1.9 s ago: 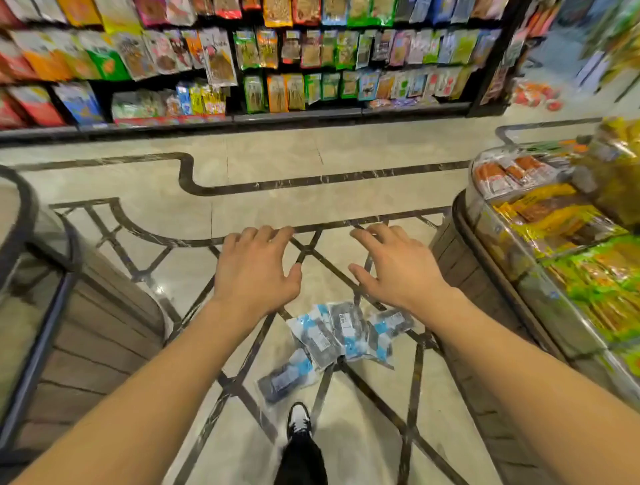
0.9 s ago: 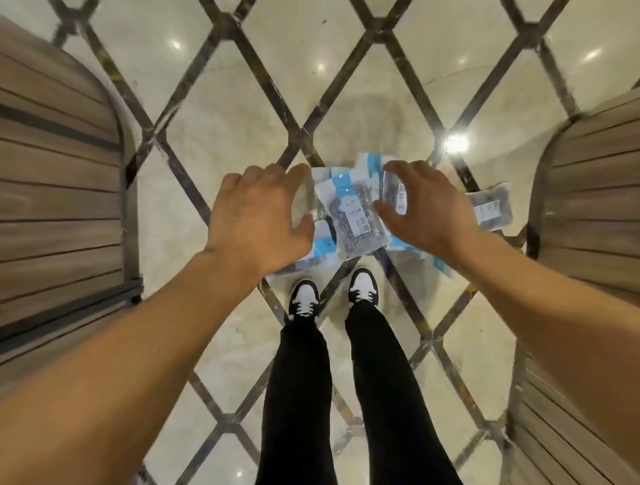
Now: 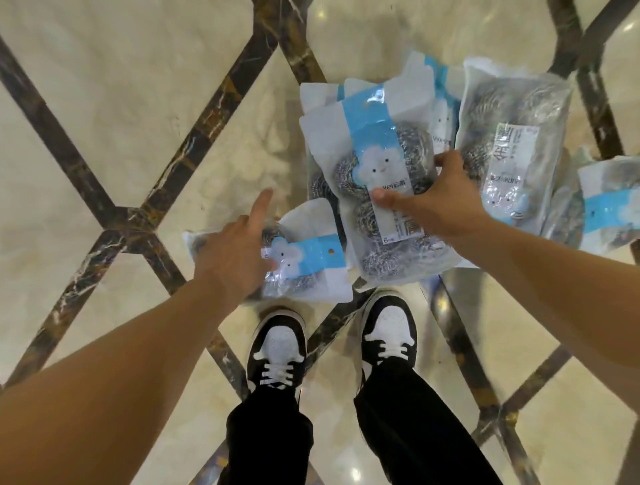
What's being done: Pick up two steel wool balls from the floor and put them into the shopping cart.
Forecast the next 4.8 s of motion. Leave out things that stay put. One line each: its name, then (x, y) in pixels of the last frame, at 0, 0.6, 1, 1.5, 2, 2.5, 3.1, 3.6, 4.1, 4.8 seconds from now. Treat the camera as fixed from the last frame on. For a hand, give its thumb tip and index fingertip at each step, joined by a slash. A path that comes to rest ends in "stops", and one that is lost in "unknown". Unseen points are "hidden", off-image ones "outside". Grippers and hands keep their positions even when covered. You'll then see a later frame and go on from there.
blue-and-white pack of steel wool balls: (274, 257) (241, 251) hidden hidden hidden hidden hidden hidden hidden hidden
blue-and-white pack of steel wool balls: (385, 182) (421, 145) hidden hidden hidden hidden hidden hidden hidden hidden
left hand: (276, 262)/(267, 188) (247, 253)/(226, 212) unknown
right hand: (374, 192)/(423, 165) (393, 149)/(456, 126) unknown

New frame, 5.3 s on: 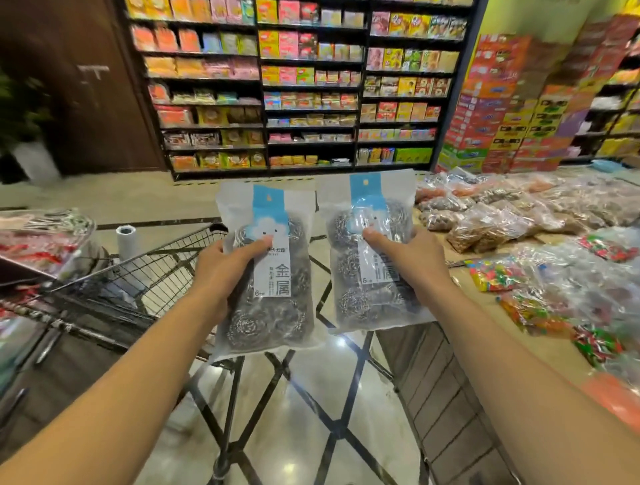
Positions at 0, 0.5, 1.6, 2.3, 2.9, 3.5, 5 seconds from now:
blue-and-white pack of steel wool balls: (266, 270) (258, 196) (164, 249) (194, 308) (194, 311) (179, 260) hidden
blue-and-white pack of steel wool balls: (373, 252) (317, 184) (207, 231) (214, 290) (214, 293) (195, 247) hidden
left hand: (273, 239)/(258, 240) (252, 187)/(243, 191) (158, 251)/(151, 264) (190, 305)/(185, 316) (195, 315)/(178, 322) (106, 253)/(83, 258) unknown
right hand: (362, 228)/(384, 234) (308, 171)/(319, 177) (199, 231)/(212, 230) (210, 288)/(216, 284) (208, 289)/(219, 278) (121, 247)/(102, 241) unknown

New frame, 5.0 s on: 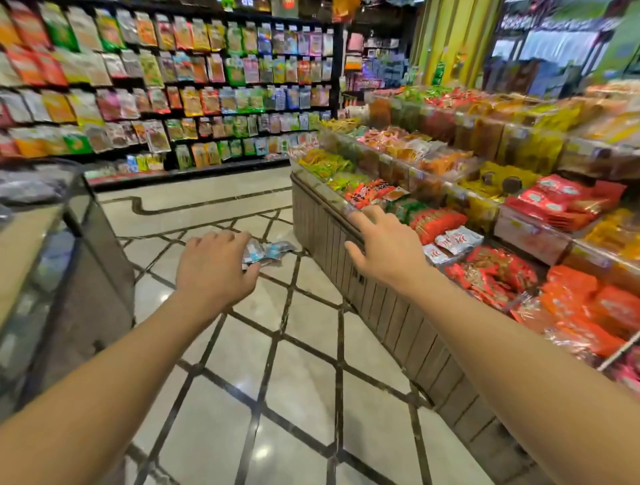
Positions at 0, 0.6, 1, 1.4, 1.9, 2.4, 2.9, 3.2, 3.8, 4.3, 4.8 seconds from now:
blue-and-white pack of steel wool balls: (278, 249) (278, 249) (278, 249) (278, 249) (278, 249) (278, 249) (278, 249) (278, 249) (278, 249) (282, 253) (294, 255)
left hand: (262, 260)/(249, 233) (255, 192)/(245, 181) (245, 172)/(236, 163) (229, 150)/(223, 144) (230, 142)/(224, 139) (225, 136)/(218, 134) (229, 149)/(224, 149) (230, 166)/(226, 166) (255, 228)/(250, 230) (276, 249)/(268, 249) (274, 251)/(269, 251)
right hand: (345, 241)/(350, 214) (293, 184)/(295, 168) (273, 164)/(275, 151) (259, 144)/(262, 134) (255, 141)/(257, 132) (251, 135)/(253, 129) (250, 149)/(253, 145) (252, 167)/(255, 166) (273, 231)/(277, 232) (283, 244)/(293, 253) (295, 244)/(301, 252)

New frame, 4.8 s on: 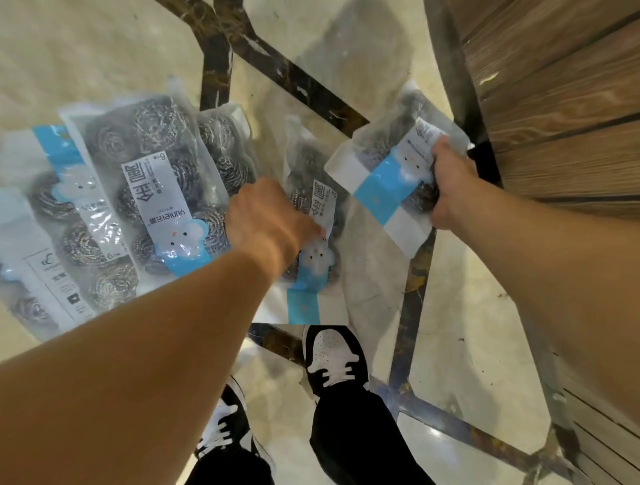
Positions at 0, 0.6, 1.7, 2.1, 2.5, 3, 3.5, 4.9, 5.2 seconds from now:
blue-and-white pack of steel wool balls: (402, 168) (507, 51) hidden hidden hidden hidden hidden hidden hidden
blue-and-white pack of steel wool balls: (312, 228) (31, 71) hidden hidden hidden hidden hidden hidden hidden
right hand: (434, 125)/(436, 150) outside unknown

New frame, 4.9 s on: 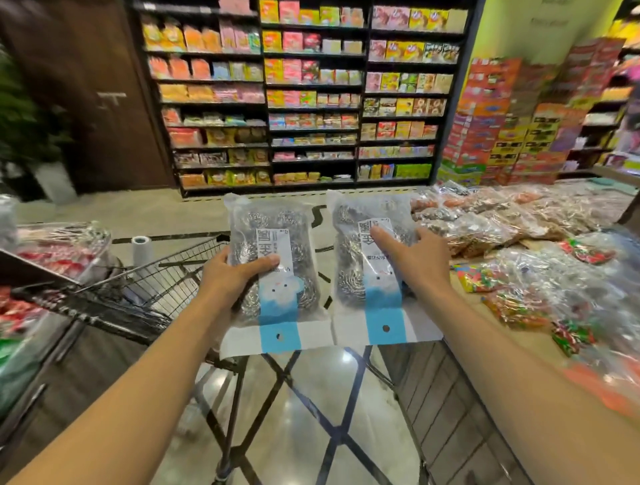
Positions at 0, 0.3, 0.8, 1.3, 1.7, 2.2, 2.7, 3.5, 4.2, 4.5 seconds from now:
blue-and-white pack of steel wool balls: (378, 267) (346, 212) (288, 184) (224, 193) (200, 215) (209, 254) (219, 284) (218, 296) (224, 295) (224, 295)
blue-and-white pack of steel wool balls: (274, 275) (276, 221) (238, 200) (181, 213) (164, 239) (187, 276) (202, 307) (204, 323) stops
left hand: (281, 262)/(263, 250) (278, 214)/(264, 205) (240, 196)/(227, 192) (184, 207)/(168, 212) (164, 237)/(151, 242) (186, 274)/(171, 282) (202, 300)/(187, 317) (204, 317)/(189, 332) (155, 273)/(136, 273) (124, 241)/(97, 241)
right hand: (372, 224)/(395, 239) (341, 187)/(356, 199) (279, 167)/(289, 174) (217, 184)/(227, 188) (193, 213)/(201, 213) (200, 254)/(207, 256) (212, 285)/(216, 283) (210, 297)/(217, 292) (182, 252)/(172, 246) (147, 223)/(128, 215)

